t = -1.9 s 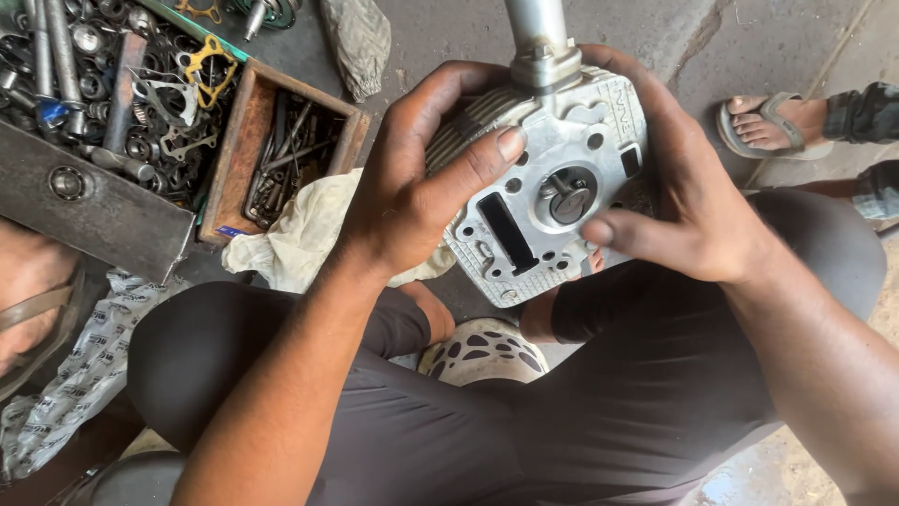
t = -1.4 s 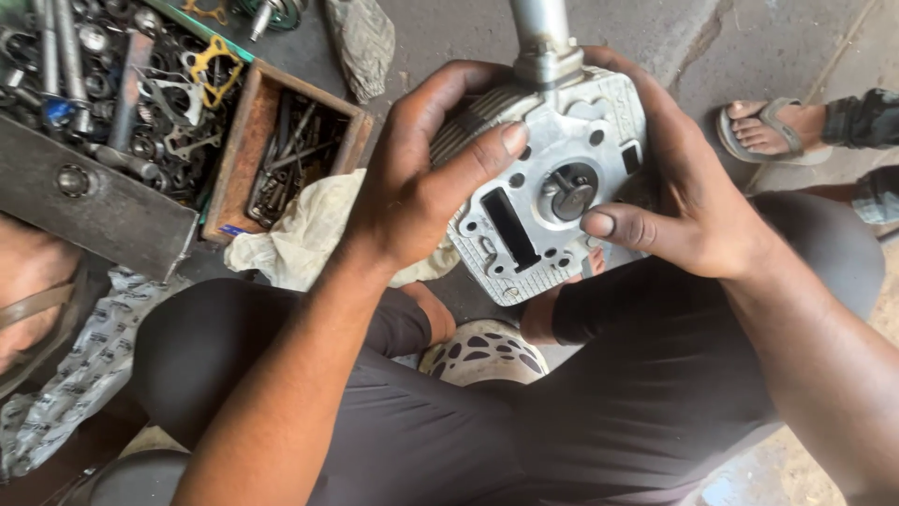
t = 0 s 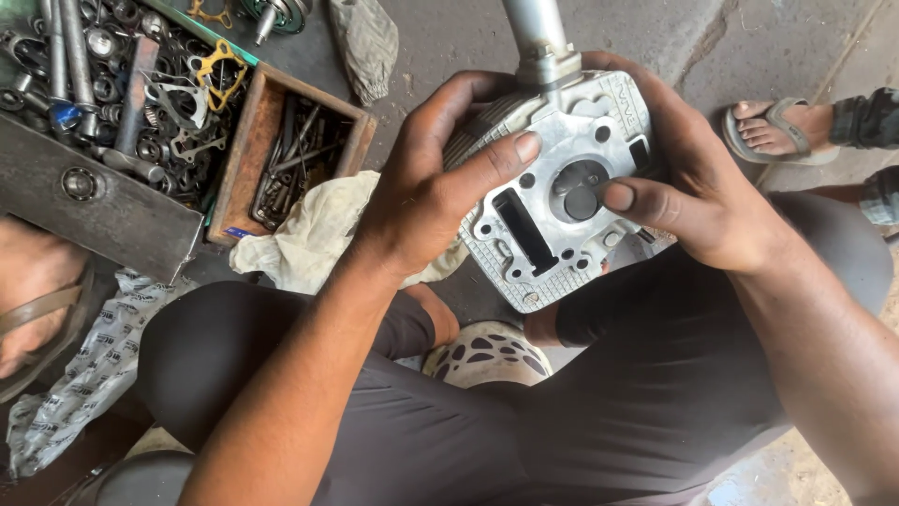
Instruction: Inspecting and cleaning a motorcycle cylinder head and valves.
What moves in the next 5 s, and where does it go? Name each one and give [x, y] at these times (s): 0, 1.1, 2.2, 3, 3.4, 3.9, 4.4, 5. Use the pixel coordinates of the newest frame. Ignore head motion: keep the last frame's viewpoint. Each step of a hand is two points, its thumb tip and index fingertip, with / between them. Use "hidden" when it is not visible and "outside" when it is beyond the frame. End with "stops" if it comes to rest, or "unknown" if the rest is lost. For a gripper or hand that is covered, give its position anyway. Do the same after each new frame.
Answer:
silver motorcycle cylinder head: [553, 184] [553, 186] [556, 192] [479, 151] [475, 153] [473, 155] [480, 155] [482, 155]
silver engine valve: [580, 202] [577, 205] [586, 194] [467, 136] [463, 143] [494, 139] [501, 140] [492, 142]
left hand: [523, 147]/[527, 98] [518, 148]/[528, 103] [517, 156]/[529, 118] [417, 158]/[415, 117] [413, 162]/[409, 118] [414, 161]/[415, 122] stops
right hand: [600, 203]/[591, 64] [583, 203]/[579, 66] [604, 180]/[592, 64] [448, 247]/[544, 102] [454, 277]/[491, 115] [470, 259]/[526, 95] [474, 256]/[543, 119] [477, 254]/[549, 122]

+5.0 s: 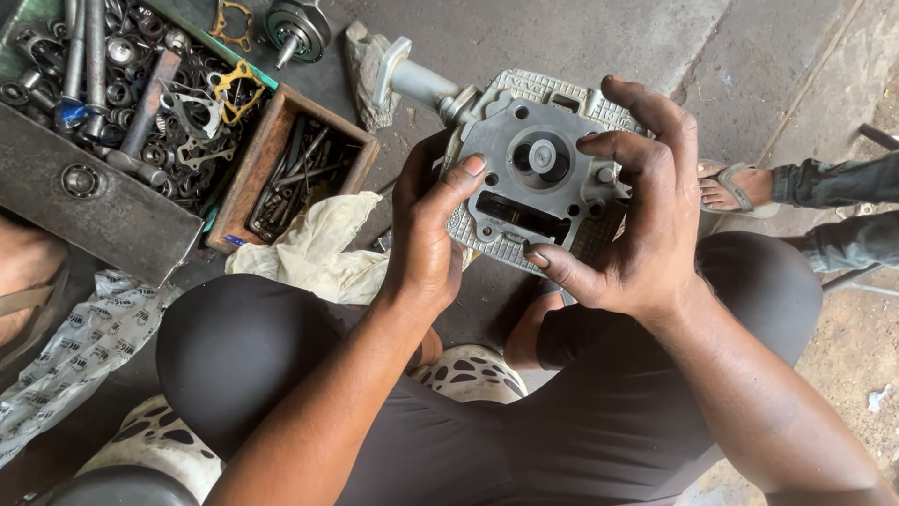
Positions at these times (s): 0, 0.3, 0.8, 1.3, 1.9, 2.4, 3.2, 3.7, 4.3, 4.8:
silver motorcycle cylinder head: [532, 166] [532, 166] [530, 172] [549, 179] [556, 187] [551, 184] [551, 197] [552, 183] [565, 190] [561, 193]
silver engine valve: [542, 156] [525, 156] [549, 156] [578, 161] [615, 167] [596, 195] [573, 197] [693, 185] [625, 180] [578, 187]
left hand: [471, 165]/[470, 135] [473, 166]/[468, 136] [478, 169]/[468, 140] [485, 171]/[472, 140] [497, 178]/[492, 143] [496, 178]/[485, 139] [509, 191]/[493, 148] [488, 173]/[480, 134] [505, 185]/[497, 140] [509, 187]/[503, 142]
right hand: [525, 249]/[598, 142] [526, 247]/[595, 135] [527, 215]/[568, 145] [614, 168]/[656, 149] [592, 191]/[613, 153] [581, 226]/[592, 170] [562, 223]/[567, 171] [729, 176]/[739, 150] [599, 182]/[625, 143] [566, 220]/[587, 168]

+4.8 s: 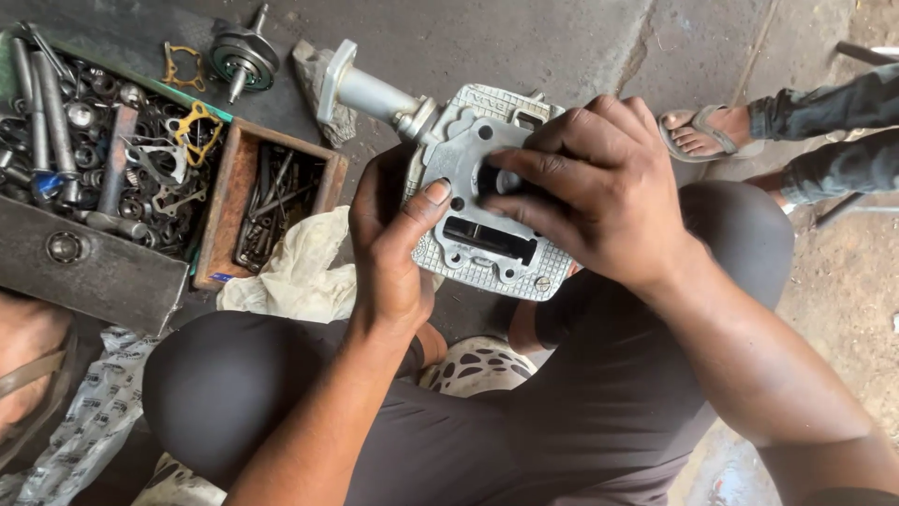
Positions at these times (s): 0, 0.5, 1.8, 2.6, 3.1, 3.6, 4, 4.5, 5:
silver motorcycle cylinder head: [494, 188] [492, 175] [490, 183] [485, 172] stops
silver engine valve: [507, 181] [558, 147] [486, 178] [483, 157] [479, 162] [496, 162] [477, 161] [496, 161] [480, 162]
left hand: [439, 192]/[431, 148] [426, 190]/[414, 140] [429, 187]/[416, 142] [419, 176]/[414, 137] [421, 175]/[417, 139] stops
right hand: [502, 215]/[511, 161] [568, 154]/[589, 122] [492, 287]/[507, 179] [540, 161]/[534, 94] [553, 134]/[536, 97] [549, 129]/[533, 104] stops

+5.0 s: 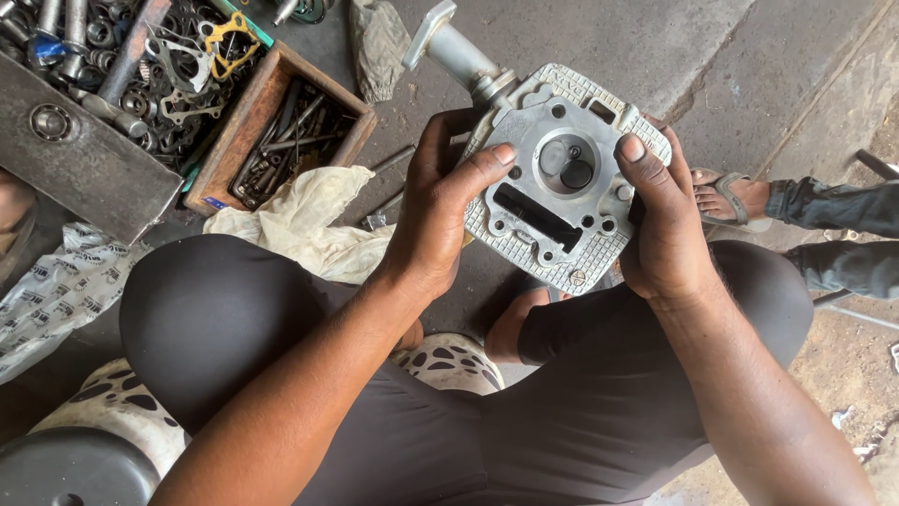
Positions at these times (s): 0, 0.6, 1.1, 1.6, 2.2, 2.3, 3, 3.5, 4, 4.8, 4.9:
silver engine valve: [553, 157] [553, 156] [552, 157] [570, 160] [560, 157] [548, 155] [573, 157] [571, 157] [558, 157] [564, 159] [571, 168]
left hand: [502, 152]/[494, 122] [502, 156]/[497, 125] [499, 154]/[494, 125] [500, 153]/[493, 123] [499, 153]/[492, 121] [500, 154]/[491, 121] [500, 154]/[490, 125] [500, 155]/[489, 124] [500, 156]/[487, 125] [500, 161]/[486, 128] [510, 171]/[487, 129]
right hand: [636, 142]/[619, 116] [635, 142]/[620, 117] [633, 146]/[620, 117] [631, 145]/[621, 115] [628, 143]/[616, 116] [628, 142]/[615, 118] [625, 143]/[612, 117] [626, 143]/[614, 118] [618, 146]/[591, 117] [610, 144]/[572, 119] [620, 135]/[569, 116]

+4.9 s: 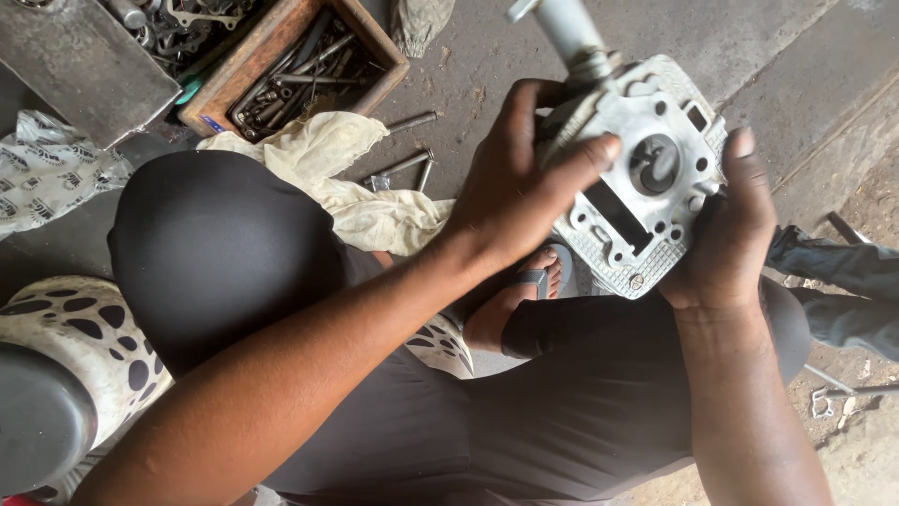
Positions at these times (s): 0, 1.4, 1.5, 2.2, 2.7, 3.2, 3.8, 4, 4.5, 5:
silver motorcycle cylinder head: [638, 171] [689, 183] [683, 177] [645, 166] stops
silver engine valve: [663, 163] [689, 233] [681, 221] [639, 149] [658, 156] [641, 146] [653, 151] [645, 149] [648, 151] [639, 148]
left hand: [609, 152]/[574, 105] [643, 226]/[632, 111] [638, 197]/[615, 96] [594, 142]/[584, 96] stops
right hand: [736, 137]/[661, 109] [875, 201]/[790, 151] [849, 185]/[772, 134] [772, 160]/[730, 113] [763, 160]/[730, 114] [761, 157]/[731, 110] [761, 160]/[728, 113] stops

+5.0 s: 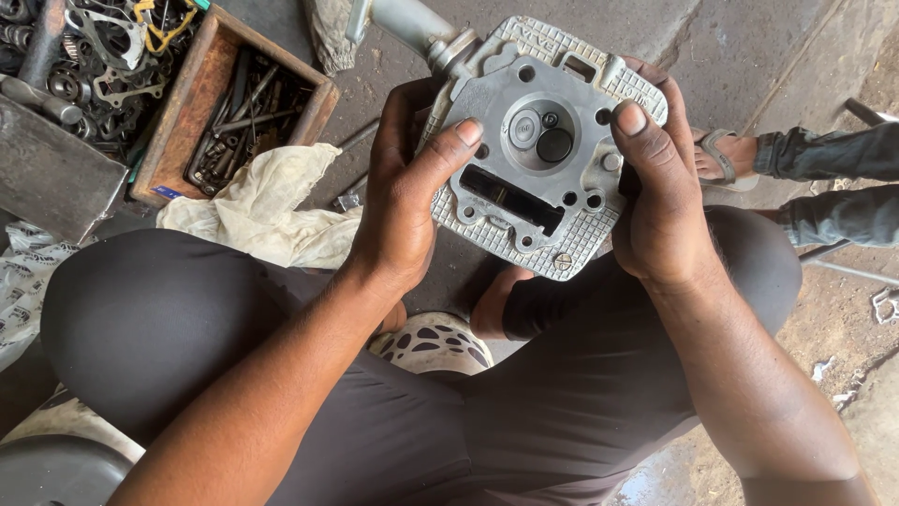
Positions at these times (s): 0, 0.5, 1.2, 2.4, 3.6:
silver engine valve: [524, 129] [548, 131] [522, 130] [547, 134] [516, 129]
right hand: [636, 117]/[615, 69] [636, 118]/[617, 69] [633, 117]/[614, 69] [633, 118]/[613, 74] [596, 129]/[562, 100]

